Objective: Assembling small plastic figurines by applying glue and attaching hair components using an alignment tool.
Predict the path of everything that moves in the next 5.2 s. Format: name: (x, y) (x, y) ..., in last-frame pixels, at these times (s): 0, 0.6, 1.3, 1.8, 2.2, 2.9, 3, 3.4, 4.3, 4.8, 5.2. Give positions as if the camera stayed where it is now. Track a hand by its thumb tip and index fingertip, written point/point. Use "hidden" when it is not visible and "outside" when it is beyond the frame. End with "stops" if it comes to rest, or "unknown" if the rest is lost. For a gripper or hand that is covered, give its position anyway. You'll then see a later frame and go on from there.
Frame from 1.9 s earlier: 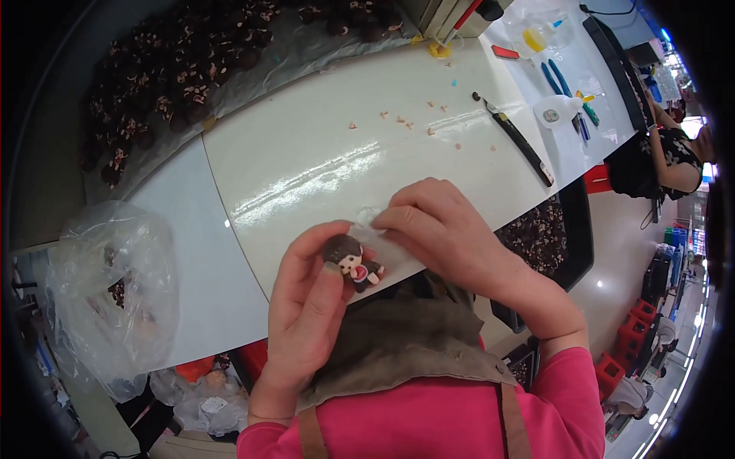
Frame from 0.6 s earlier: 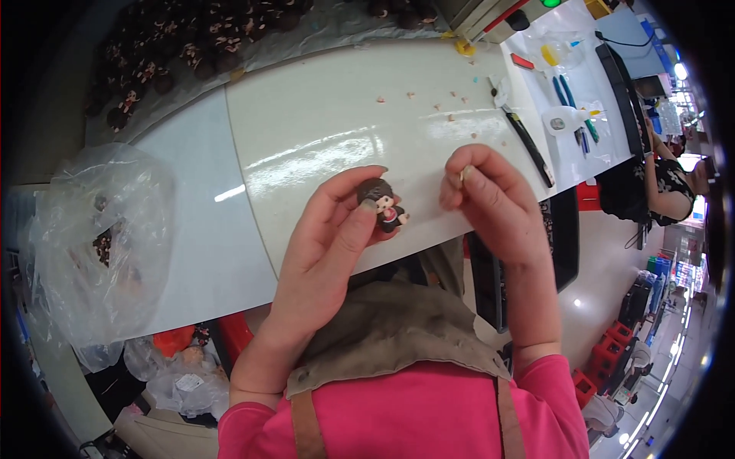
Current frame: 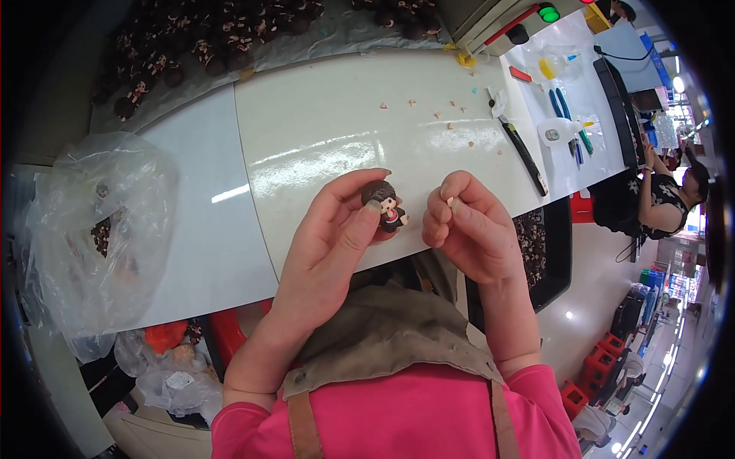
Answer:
tiny peach plastic part: (449, 202) (439, 221) (406, 234) (401, 232) (401, 232) hidden hidden hidden hidden hidden hidden
right hand: (460, 202)/(445, 193) (442, 224)/(439, 214) (415, 240)/(408, 231) (414, 240)/(409, 230) (413, 239)/(414, 225) (426, 231)/(423, 224) (418, 233)/(416, 227) (414, 219)/(411, 215) (412, 226)/(415, 218) (432, 214)/(431, 210) unknown

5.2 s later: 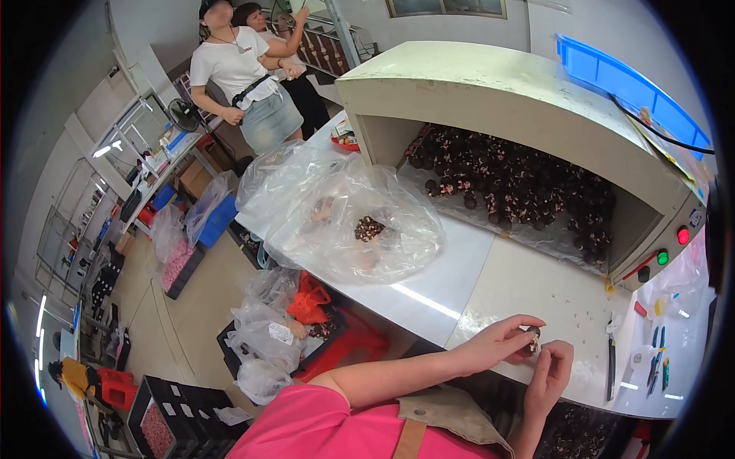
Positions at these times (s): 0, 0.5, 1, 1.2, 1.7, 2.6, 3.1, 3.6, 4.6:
brown-haired plastic figurine: (532, 340) (531, 340) (531, 337) (531, 337) (531, 341) (555, 346) stops
left hand: (531, 335)/(541, 325) (531, 333)/(541, 325) (533, 348)/(541, 326) (531, 349)/(541, 326) (527, 347)/(538, 326) outside/(529, 443) unknown

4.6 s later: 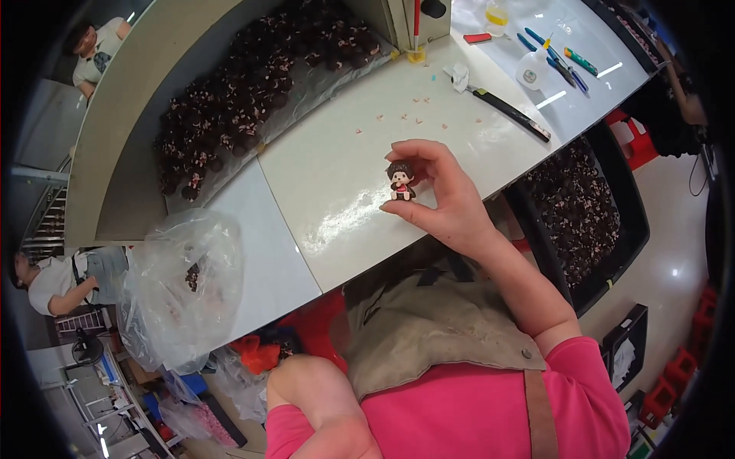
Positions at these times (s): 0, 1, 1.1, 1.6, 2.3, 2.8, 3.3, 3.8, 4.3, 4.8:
brown-haired plastic figurine: (401, 182) (556, 226) hidden hidden hidden hidden hidden hidden hidden hidden
brown-haired plastic figurine: hidden hidden hidden (263, 78) (429, 270) (437, 275) stops
left hand: outside (311, 214)/(290, 171) (273, 135)/(259, 109) (272, 82)/(256, 78) (434, 292)/(424, 241) (439, 295)/(431, 252) (438, 290)/(429, 247) (440, 291)/(432, 248) (441, 295)/(434, 252) (424, 277)/(431, 253)
right hand: (393, 208)/(400, 150) (558, 240)/(556, 210) (576, 232)/(581, 213) (584, 241)/(590, 228) (445, 290)/(451, 263) (449, 291)/(450, 273) (449, 287)/(450, 268) (449, 286)/(454, 270) (451, 291)/(456, 275) (449, 290)/(449, 269)

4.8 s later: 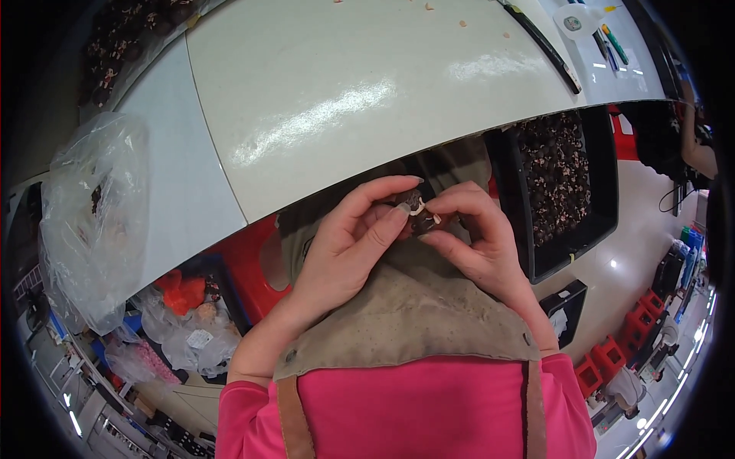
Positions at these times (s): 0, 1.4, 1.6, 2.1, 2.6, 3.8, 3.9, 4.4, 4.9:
left hand: (402, 214)/(412, 180) (394, 191)/(417, 180) (392, 188)/(420, 174) (392, 188)/(416, 182) (388, 189)/(415, 176) (397, 187)/(417, 192) (398, 184)/(416, 192) (390, 182)/(418, 177) (391, 183)/(421, 179)
right hand: (429, 236)/(436, 206) (419, 242)/(435, 200) (416, 240)/(436, 202) (412, 240)/(434, 205) (416, 241)/(436, 204) (422, 239)/(431, 200) stops

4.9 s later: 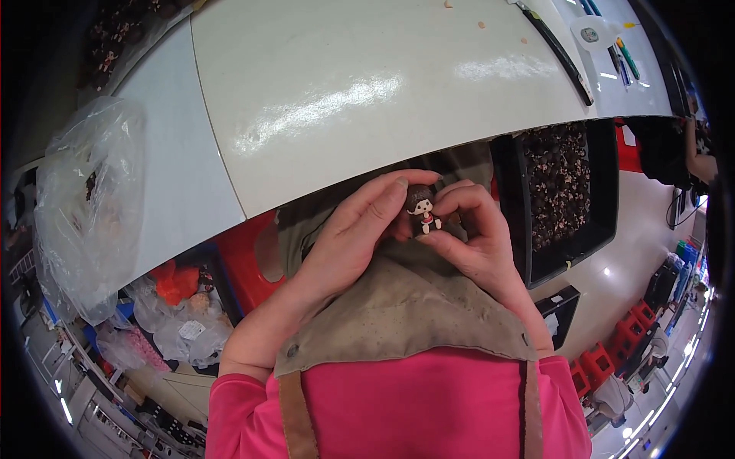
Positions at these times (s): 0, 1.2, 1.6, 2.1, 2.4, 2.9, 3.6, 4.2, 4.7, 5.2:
left hand: (398, 183)/(427, 180) (398, 188)/(420, 177) (398, 190)/(421, 184) (398, 188)/(422, 188) (401, 189)/(423, 191) (409, 199)/(427, 191) (426, 227)/(432, 183) (420, 222)/(426, 183) (413, 208)/(424, 183) (407, 198)/(424, 185)
right hand: (423, 236)/(439, 209) (439, 223)/(439, 208) (440, 222)/(439, 198) (430, 231)/(437, 189) (431, 231)/(437, 188) (440, 230)/(448, 190) (442, 228)/(451, 181) (438, 230)/(449, 186) (429, 247)/(442, 199) (431, 245)/(445, 202)

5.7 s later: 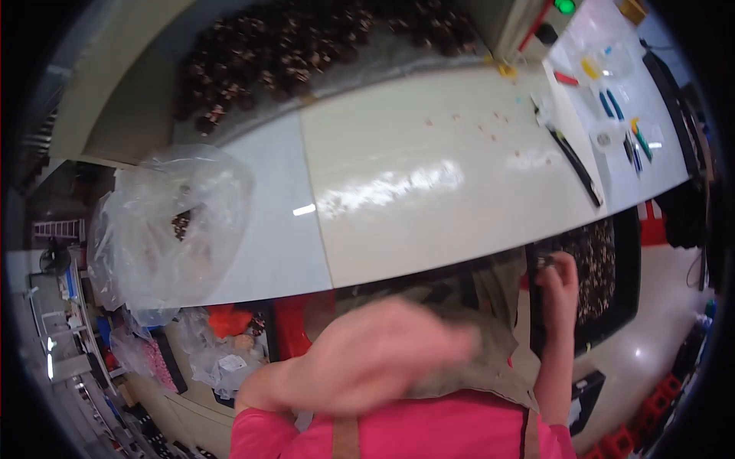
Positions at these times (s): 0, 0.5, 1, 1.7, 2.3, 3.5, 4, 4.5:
brown-haired plastic figurine: hidden hidden (282, 77) (461, 269) (431, 271) (450, 296) stops
left hand: (434, 366)/(468, 355) (396, 175)/(411, 130) (291, 83)/(277, 72) (441, 286)/(453, 250) (408, 279)/(420, 240) (438, 295)/(450, 264) (437, 293)/(450, 270) (434, 291)/(451, 270)
right hand: (546, 273)/(551, 261) (580, 277)/(583, 274) (514, 308)/(512, 294) (459, 289)/(472, 261) (437, 300)/(455, 270) (448, 315)/(466, 295) (447, 319)/(464, 300) (449, 318)/(466, 302)

